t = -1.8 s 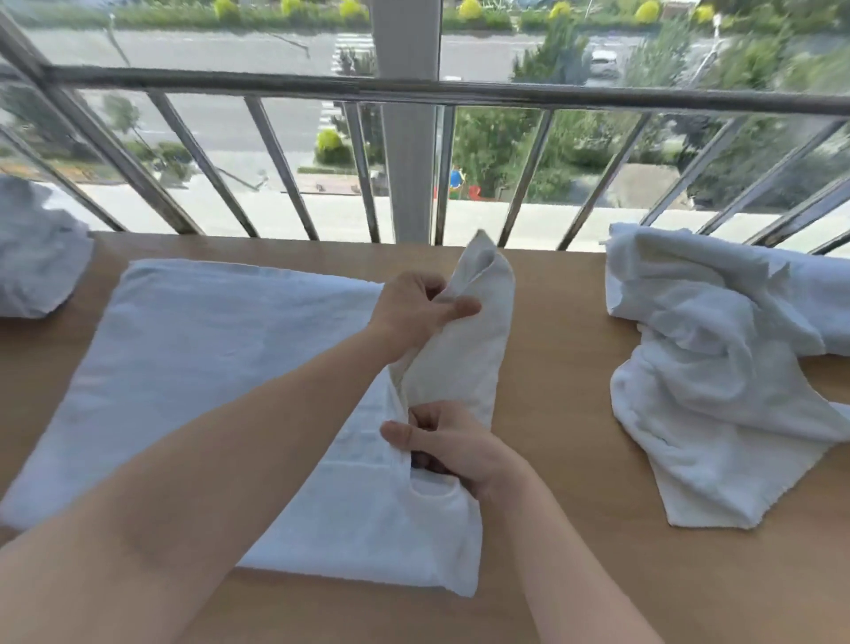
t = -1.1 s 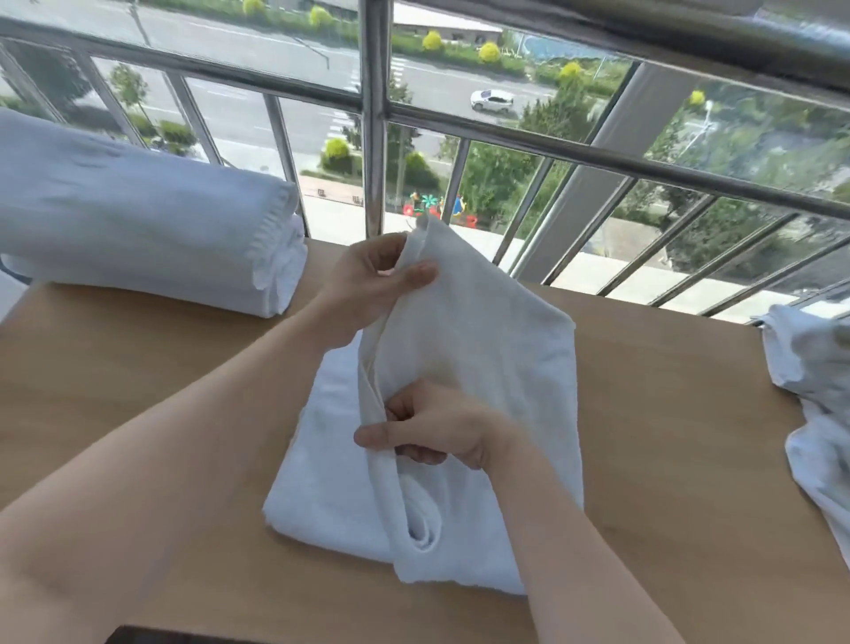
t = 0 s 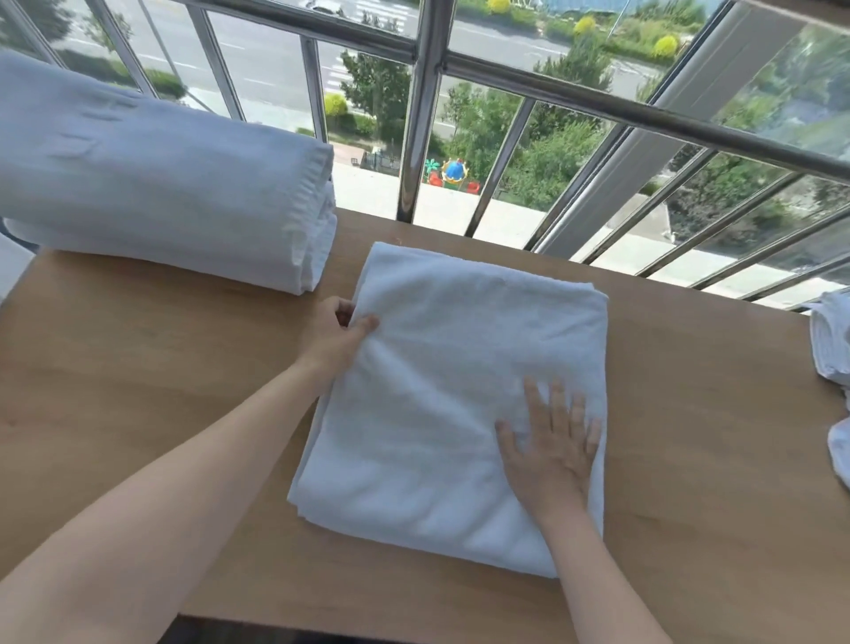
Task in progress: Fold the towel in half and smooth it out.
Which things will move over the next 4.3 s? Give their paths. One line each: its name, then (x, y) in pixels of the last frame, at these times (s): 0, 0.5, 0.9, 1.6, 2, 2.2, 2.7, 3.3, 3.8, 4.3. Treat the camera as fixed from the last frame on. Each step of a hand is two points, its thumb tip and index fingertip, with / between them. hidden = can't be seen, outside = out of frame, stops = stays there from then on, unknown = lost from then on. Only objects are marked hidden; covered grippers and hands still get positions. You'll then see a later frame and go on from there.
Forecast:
large white towel: (462, 405) (458, 401) (460, 405) (467, 409) (471, 415) (468, 419) (468, 423) (508, 397) (523, 392) (532, 392)
left hand: (379, 316)/(364, 318) (391, 270)/(375, 270) (386, 334)/(367, 346) (378, 381)/(368, 392) (352, 436)/(338, 455) (341, 446)/(324, 473) (384, 494)/(328, 467) (457, 392)/(419, 354) (463, 372)/(452, 326) (478, 394)/(442, 343)
right hand: (504, 419)/(531, 375) (503, 429)/(528, 386) (501, 424)/(530, 384) (499, 428)/(524, 385) (494, 439)/(520, 395) (491, 442)/(517, 398) (508, 439)/(524, 394) (520, 411)/(558, 417) (527, 412)/(534, 418) (592, 351)/(604, 317)

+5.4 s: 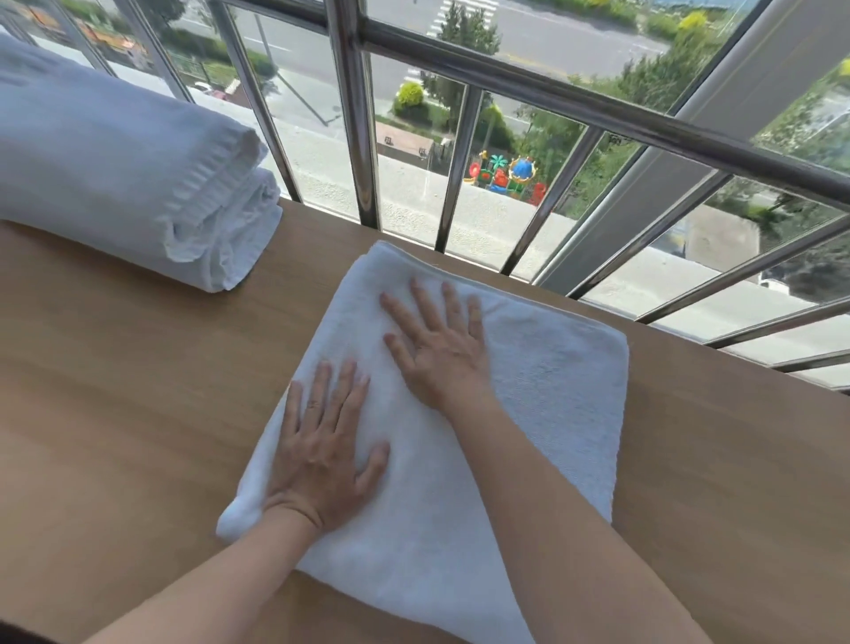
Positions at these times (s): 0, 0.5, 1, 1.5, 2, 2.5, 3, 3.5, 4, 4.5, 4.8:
large white towel: (452, 432) (448, 438) (440, 435) (436, 440) (444, 438) (443, 443) (439, 438) (443, 442) (451, 455) stops
left hand: (380, 439)/(357, 374) (379, 438)/(347, 374) (379, 438)/(356, 376) (395, 491)/(421, 450) (407, 334)/(418, 284) (416, 299)/(417, 263) (443, 349)/(457, 303) (402, 442)/(392, 375) (417, 430)/(406, 369) (392, 407)/(360, 345) (396, 399)/(364, 337)
right hand: (392, 331)/(390, 290) (365, 305)/(365, 266) (433, 481)/(468, 434) (435, 483)/(474, 438) (424, 484)/(470, 440) (427, 483)/(472, 440) (428, 481)/(472, 438) (506, 468)/(534, 444) (620, 421)/(622, 432) (636, 414)/(632, 425) (612, 387)/(616, 399)

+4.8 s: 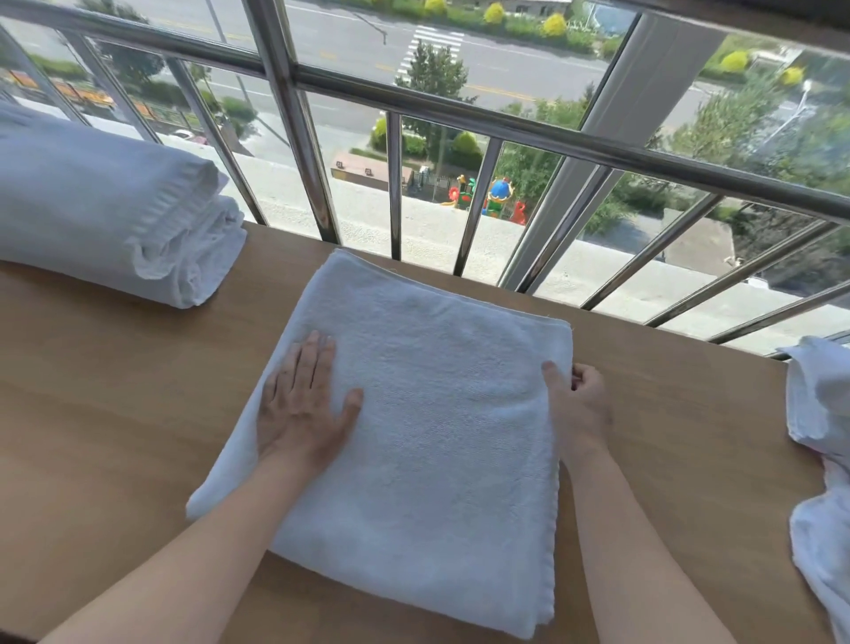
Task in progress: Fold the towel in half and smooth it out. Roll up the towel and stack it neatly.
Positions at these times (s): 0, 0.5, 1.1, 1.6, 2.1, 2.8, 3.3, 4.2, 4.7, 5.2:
large white towel: (409, 436) (408, 432) (391, 431) (366, 450) (348, 463) (372, 416) (417, 351) (437, 346) (439, 349) (439, 354)
left hand: (353, 387)/(322, 336) (351, 401)/(333, 347) (329, 509)/(346, 448) (267, 562)/(287, 476) (237, 536)/(254, 475) (284, 374)/(290, 389) (327, 302)/(300, 343) (421, 328)/(420, 284) (366, 295)/(322, 253) (358, 274)/(315, 254)
right hand: (549, 363)/(555, 374) (522, 392)/(565, 366) (393, 523)/(422, 465) (332, 588)/(398, 506) (381, 574)/(386, 504) (448, 402)/(464, 398) (451, 318)/(465, 299) (443, 332)/(461, 295) (531, 342)/(560, 319) (535, 336)/(557, 321)

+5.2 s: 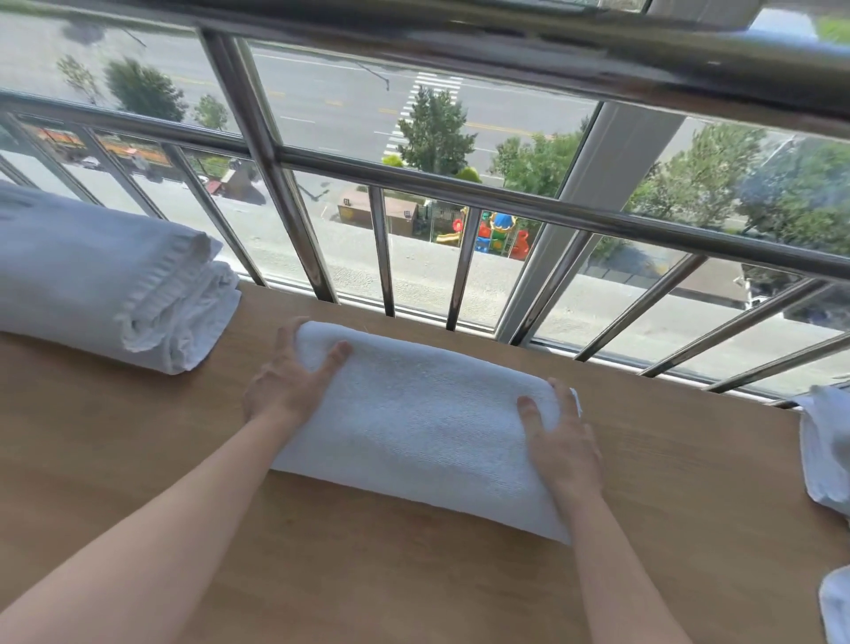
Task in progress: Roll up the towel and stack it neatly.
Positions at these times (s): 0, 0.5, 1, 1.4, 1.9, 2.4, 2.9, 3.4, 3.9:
large white towel: (425, 425) (364, 372) (101, 263) (116, 258) (114, 240) (117, 266) (97, 249) (75, 245) (42, 217)
left hand: (345, 340)/(304, 318) (200, 256)/(172, 225) outside outside outside outside outside/(4, 149) outside/(16, 165) (87, 310)/(144, 253)
right hand: (527, 396)/(551, 377) (481, 332)/(500, 311) (127, 194)/(182, 175) (129, 190)/(173, 177) (120, 152)/(167, 142) (126, 196)/(170, 188) outside/(60, 167) outside/(58, 183) (135, 321)/(236, 280)

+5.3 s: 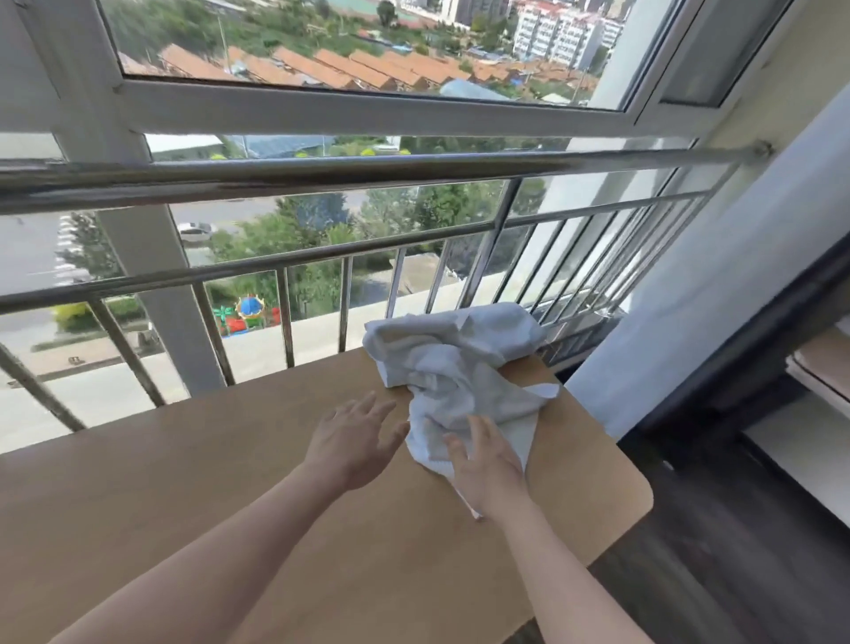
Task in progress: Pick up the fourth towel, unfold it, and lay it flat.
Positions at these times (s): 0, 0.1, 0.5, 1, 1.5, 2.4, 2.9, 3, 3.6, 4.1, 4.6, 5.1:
small white hand towel: (458, 398) (458, 398) (459, 408) (463, 407) (410, 484) (195, 619) (225, 595) (218, 593) outside outside outside outside
left hand: (404, 422)/(395, 397) (420, 416)/(413, 392) (430, 383)/(416, 355) (407, 380)/(412, 370) (280, 526)/(269, 517) outside outside outside outside outside outside outside
right hand: (451, 431)/(467, 413) (461, 420)/(476, 402) (470, 381)/(479, 364) (421, 388)/(431, 357) (315, 507)/(326, 497) (32, 643)/(88, 613) (114, 554)/(135, 516) (81, 599)/(92, 577) outside outside outside outside

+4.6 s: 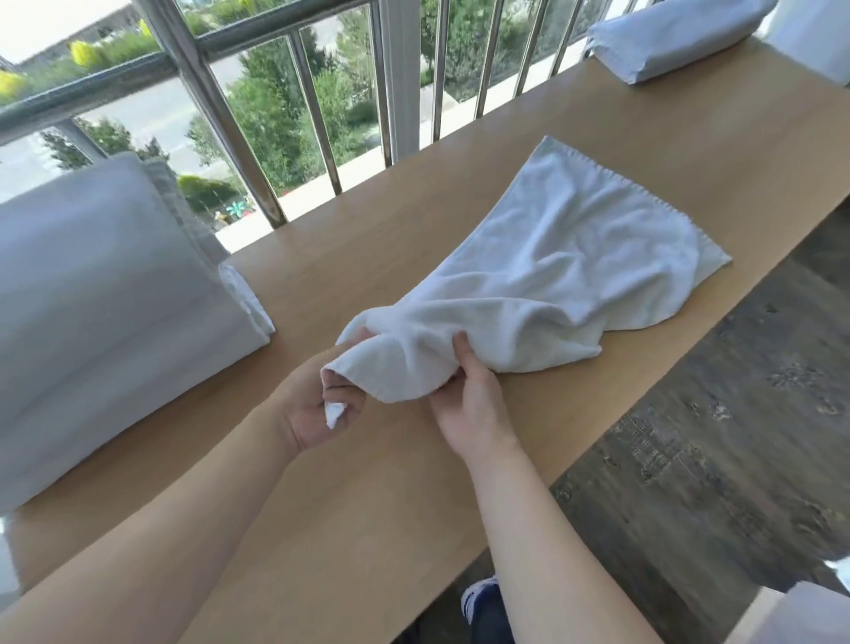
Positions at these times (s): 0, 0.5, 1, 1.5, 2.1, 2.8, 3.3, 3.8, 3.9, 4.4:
small white hand towel: (531, 279) (522, 298) (508, 317) (496, 325) (477, 344) (472, 335) (464, 332) (517, 295) (523, 287) (521, 230)
left hand: (373, 359)/(367, 351) (356, 348)/(356, 356) (339, 372)/(323, 377) (313, 389)/(290, 388) (307, 399)/(268, 356) (359, 407)/(332, 348) (441, 418)/(432, 364) (529, 373)/(500, 317) (537, 362)/(506, 308) (521, 283)/(494, 241)
right hand: (454, 327)/(433, 324) (455, 391)/(455, 372) (441, 435)/(466, 444) (465, 446)/(491, 459) (429, 474)/(439, 497) (421, 447)/(442, 471) (498, 409)/(504, 414) (567, 360)/(563, 325) (577, 347)/(571, 306) (574, 267)/(571, 230)

